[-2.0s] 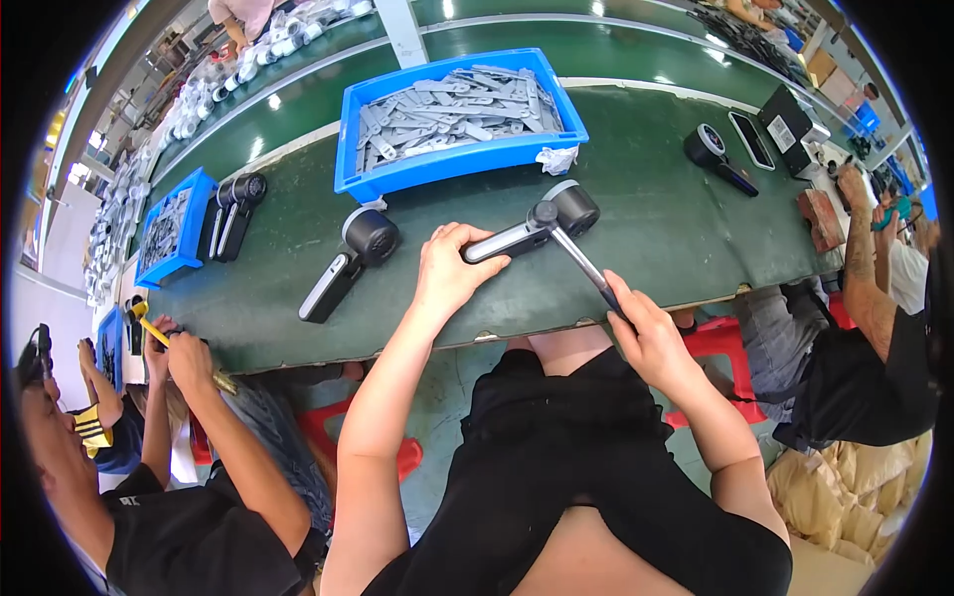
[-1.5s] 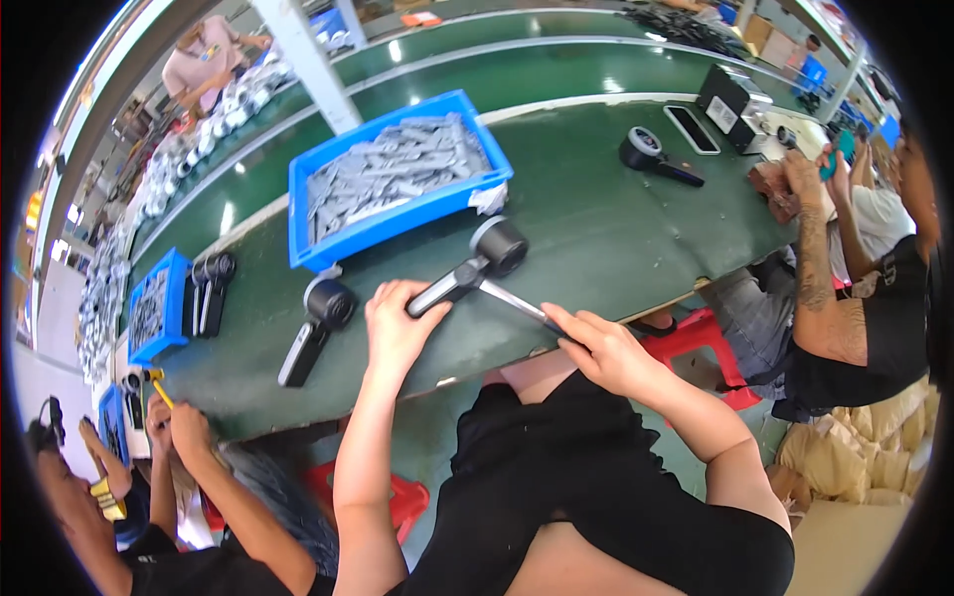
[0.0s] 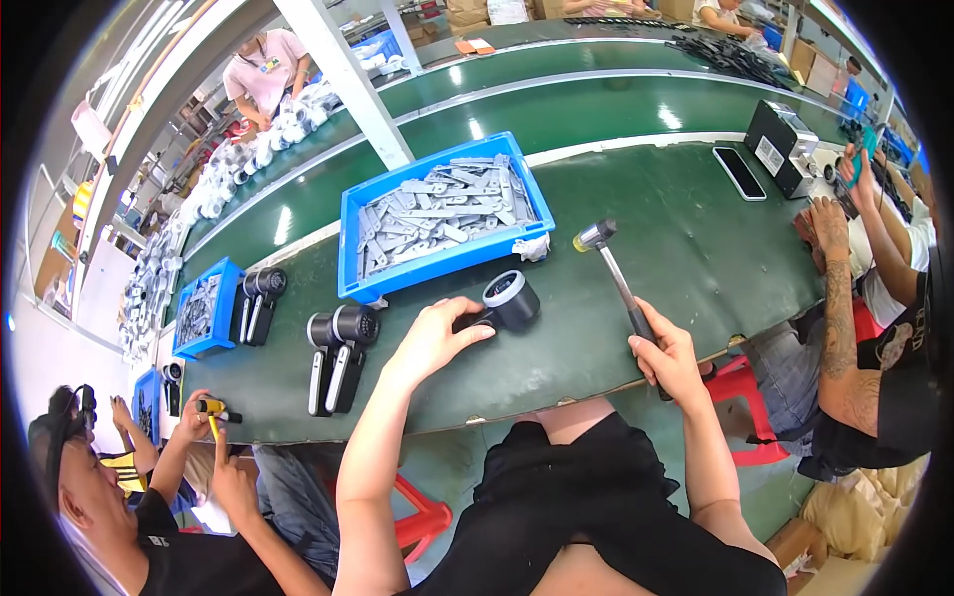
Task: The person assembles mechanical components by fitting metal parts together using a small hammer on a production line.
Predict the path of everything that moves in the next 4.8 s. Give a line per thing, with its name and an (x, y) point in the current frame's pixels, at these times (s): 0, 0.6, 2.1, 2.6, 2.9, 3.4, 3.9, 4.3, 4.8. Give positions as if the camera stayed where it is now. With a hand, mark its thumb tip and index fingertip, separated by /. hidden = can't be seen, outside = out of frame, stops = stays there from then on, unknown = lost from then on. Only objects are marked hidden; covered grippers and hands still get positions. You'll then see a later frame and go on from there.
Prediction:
small mallet with black grip: (623, 291) (618, 287) (624, 292) (599, 318) (536, 339) (518, 336) stops
gray handle cover plate: hidden hidden (434, 310) (455, 321) stops
left hand: (488, 330)/(476, 309) (440, 217)/(441, 206) (434, 318)/(434, 296) (450, 325)/(454, 305) (452, 331)/(456, 310) (455, 330)/(456, 321) stops
right hand: (632, 342)/(631, 299) (626, 339)/(625, 297) (628, 337)/(627, 295) (612, 373)/(610, 328) (563, 390)/(557, 341) (559, 383)/(545, 333) (561, 379)/(543, 328) (562, 380)/(537, 332) (566, 370)/(545, 323)

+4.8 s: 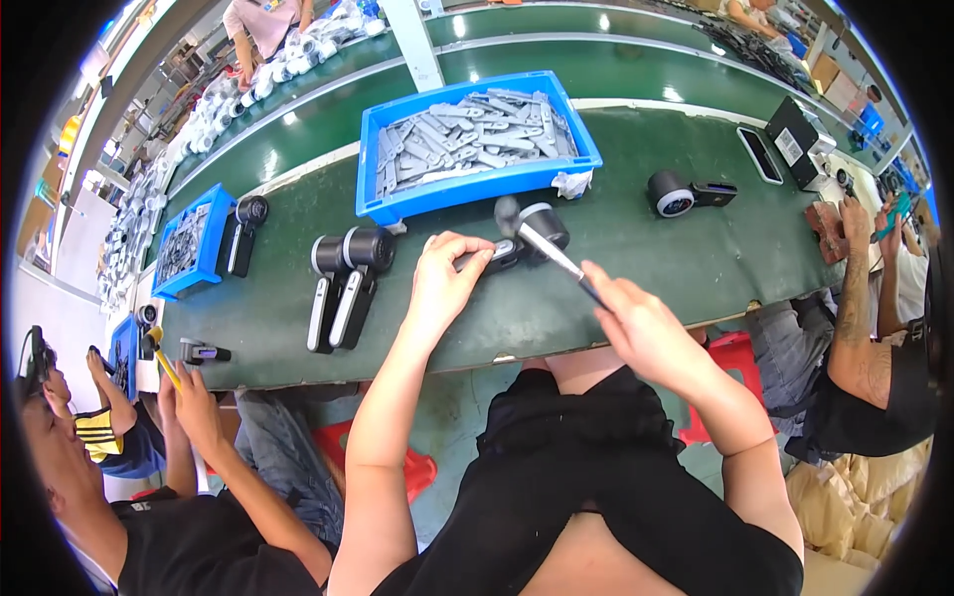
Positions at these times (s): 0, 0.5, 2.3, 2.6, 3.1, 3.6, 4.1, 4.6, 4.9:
small mallet with black grip: (562, 262) (550, 265) (497, 306) (500, 308) (508, 304) (574, 266) (585, 260) (750, 228) (661, 304)
black handheld fan: (517, 244) (509, 247) (510, 251) (512, 251) (511, 249) (503, 254) (510, 241) (418, 258) (418, 258)
black handheld fan: (687, 194) (687, 194) (687, 194) (687, 194) (687, 194) (687, 194) (687, 194) (677, 204) (592, 243)
gray handle cover plate: (487, 253) (476, 260) (485, 263) (487, 261) (487, 259) (481, 266) (501, 249) (393, 281) (393, 281)
left hand: (487, 256)/(487, 248) (471, 281)/(454, 259) (470, 299)/(454, 283) (470, 296)/(453, 280) (468, 296)/(455, 281) (467, 297)/(453, 277) (486, 274)/(492, 243) (491, 289)/(492, 258) (615, 305)/(591, 242)
right hand: (606, 309)/(590, 258) (595, 322)/(581, 270) (560, 348)/(537, 301) (560, 348)/(537, 303) (564, 347)/(545, 302) (606, 322)/(598, 271) (616, 311)/(611, 262) (755, 268)/(756, 240) (690, 359)/(683, 317)

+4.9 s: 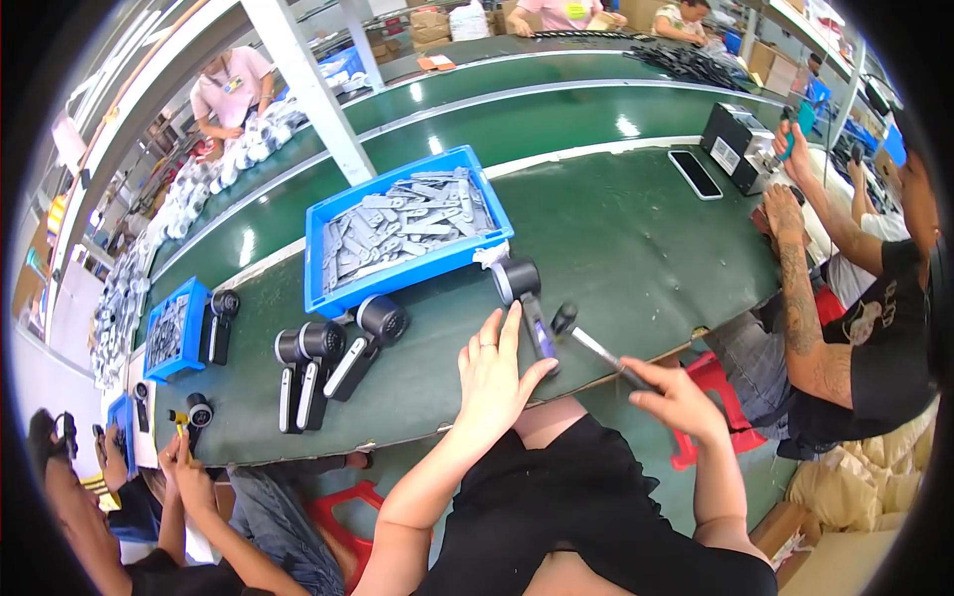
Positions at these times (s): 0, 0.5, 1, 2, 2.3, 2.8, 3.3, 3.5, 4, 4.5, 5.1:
small mallet with black grip: (601, 352) (583, 286) (585, 290) (591, 297) (551, 325) (538, 326) (534, 328) (541, 316) (510, 341) (509, 350) (493, 358)
black handheld fan: (528, 305) (493, 314) (492, 322) (497, 307) stops
left hand: (549, 363)/(517, 309) (461, 335)/(475, 303) (386, 213)/(387, 200) (466, 323)/(465, 307) (472, 330)/(469, 315) (471, 330)/(470, 321) (472, 329)/(471, 322) (470, 335)/(459, 317) (466, 354)/(447, 338) (465, 355)/(447, 334) (459, 363)/(443, 347)
right hand: (638, 399)/(626, 359) (596, 336)/(590, 297) unknown

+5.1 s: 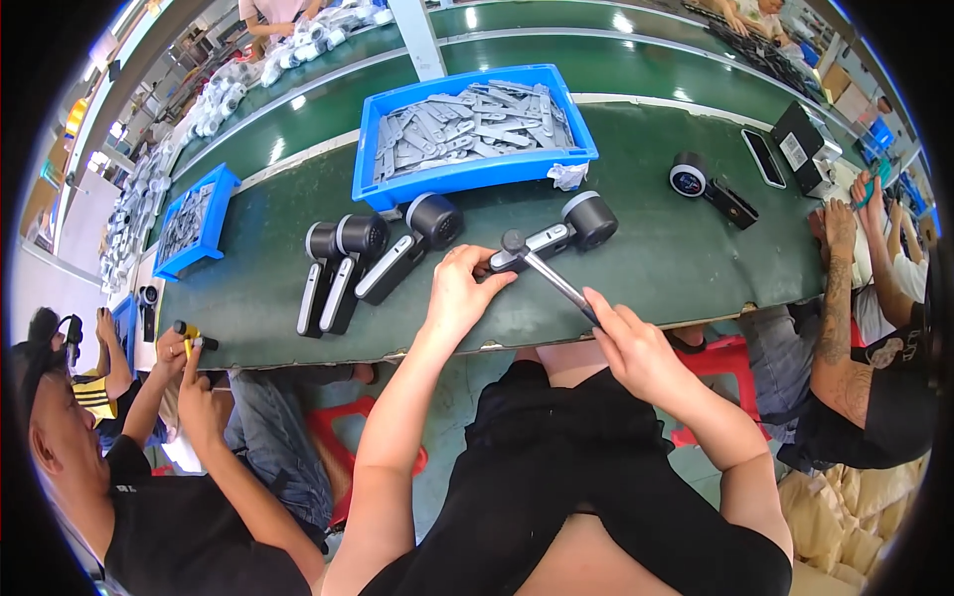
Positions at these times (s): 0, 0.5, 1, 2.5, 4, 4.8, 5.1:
small mallet with black grip: (556, 282) (533, 295) (547, 292) (684, 261) (620, 277) (625, 263) (628, 261)
black handheld fan: (558, 235) (557, 236) (555, 236) (429, 243) stops
black handheld fan: (710, 188) (710, 188) (710, 188) (710, 188) (598, 260) (580, 264) (580, 264)
gray handle cover plate: (529, 246) (528, 245) (530, 244) (400, 264) stops
left hand: (509, 283)/(494, 263) (505, 281)/(488, 267) (505, 283)/(491, 262) (569, 245)/(557, 197) (534, 295)/(538, 276) (495, 149)/(496, 136) (477, 109)/(479, 116)
right hand: (604, 340)/(595, 289) (589, 345)/(576, 293) (595, 346)/(584, 299) (689, 321)/(693, 276) (636, 337)/(637, 291) (636, 322)/(636, 277) (639, 321)/(640, 277)

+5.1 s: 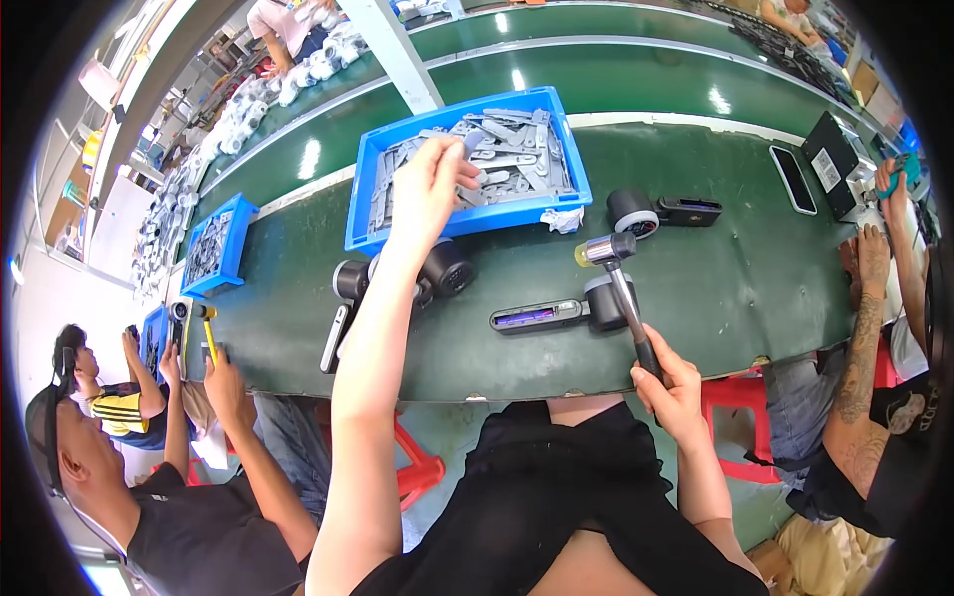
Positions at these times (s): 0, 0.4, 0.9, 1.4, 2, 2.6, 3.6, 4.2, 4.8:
small mallet with black grip: (629, 307) (647, 321) (645, 331) (620, 347) (620, 346) (608, 350) (566, 355) (588, 349) (610, 358)
gray handle cover plate: (468, 145) (530, 277) (558, 305) (558, 315) (553, 316) (538, 321) (542, 317) (544, 315) (541, 323)
left hand: (461, 150)/(468, 154) (514, 294)/(527, 255) (547, 308)/(554, 290) (547, 314)/(552, 295) (549, 314)/(550, 304) (537, 332)/(525, 296) (542, 332)/(530, 305) stops
right hand: (636, 373)/(641, 325) (647, 383)/(656, 336) (642, 396)/(655, 347) (636, 412)/(646, 363) (649, 403)/(654, 352) (636, 412)/(641, 363) (601, 414)/(591, 366) (618, 404)/(615, 358) (634, 421)/(636, 374)

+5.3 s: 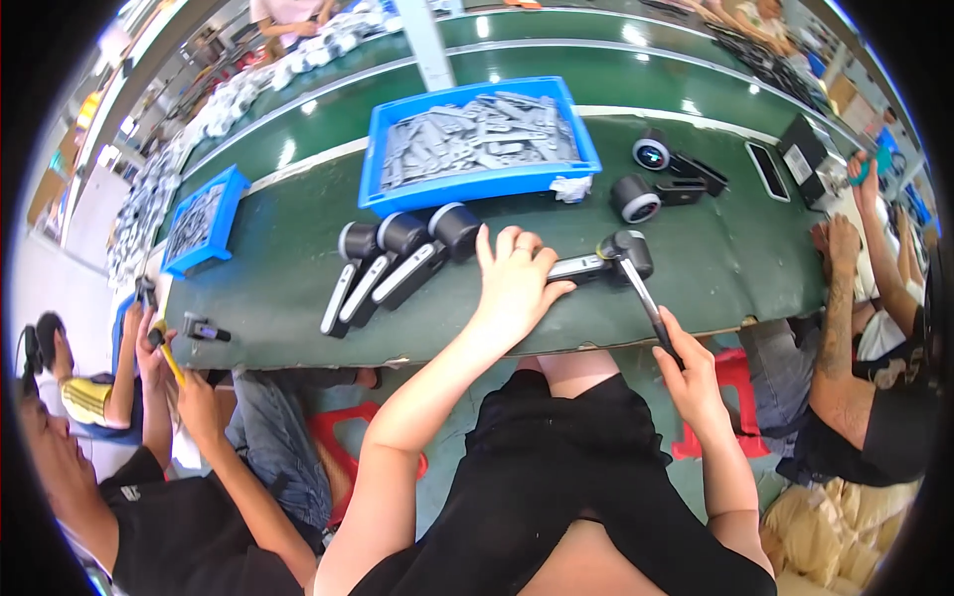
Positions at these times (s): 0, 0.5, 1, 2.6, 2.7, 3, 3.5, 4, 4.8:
small mallet with black grip: (642, 295) (649, 280) (655, 255) (638, 246) (642, 240) (643, 238) (644, 242) (662, 248) (633, 314)
black handheld fan: (347, 271) (343, 270) (263, 271) (242, 259) stops
black handheld fan: (383, 264) (381, 263) (282, 271) (255, 259) stops
black handheld fan: (429, 253) (429, 252) (304, 254) (266, 213) stops
black handheld fan: (601, 264) (450, 284) (325, 274) (290, 212) stops
black handheld fan: (656, 195) (656, 195) (656, 195) (562, 265) (564, 267) (549, 272) (549, 272) (549, 272) (567, 276)
black handheld fan: (675, 162) (675, 162) (675, 162) (505, 230) (508, 228) (486, 238) stops
gray handle cover plate: (402, 273) (398, 272) (293, 273) hidden hidden (262, 230) stops
gray handle cover plate: (402, 273) (398, 272) (293, 273) hidden hidden (262, 230) stops
gray handle cover plate: (572, 267) (418, 299) (303, 297) hidden hidden (279, 229) stops
gray handle cover plate: hidden hidden hidden hidden hidden hidden hidden (503, 184) (536, 279)
left hand: (566, 289)/(551, 262) (421, 317)/(400, 299) (312, 310)/(291, 300) (483, 296)/(508, 266) (481, 295)/(507, 265) (468, 210)/(471, 199) (512, 158)/(505, 145) (485, 204)/(496, 187) (525, 281)/(529, 256)
right hand: (658, 353)/(660, 311) (652, 343)/(661, 300) (661, 317)/(670, 274) (646, 309)/(648, 264) (647, 304)/(650, 261) (649, 289)/(650, 251) (650, 292)/(651, 254) (660, 298)/(663, 259) (640, 376)/(643, 327)

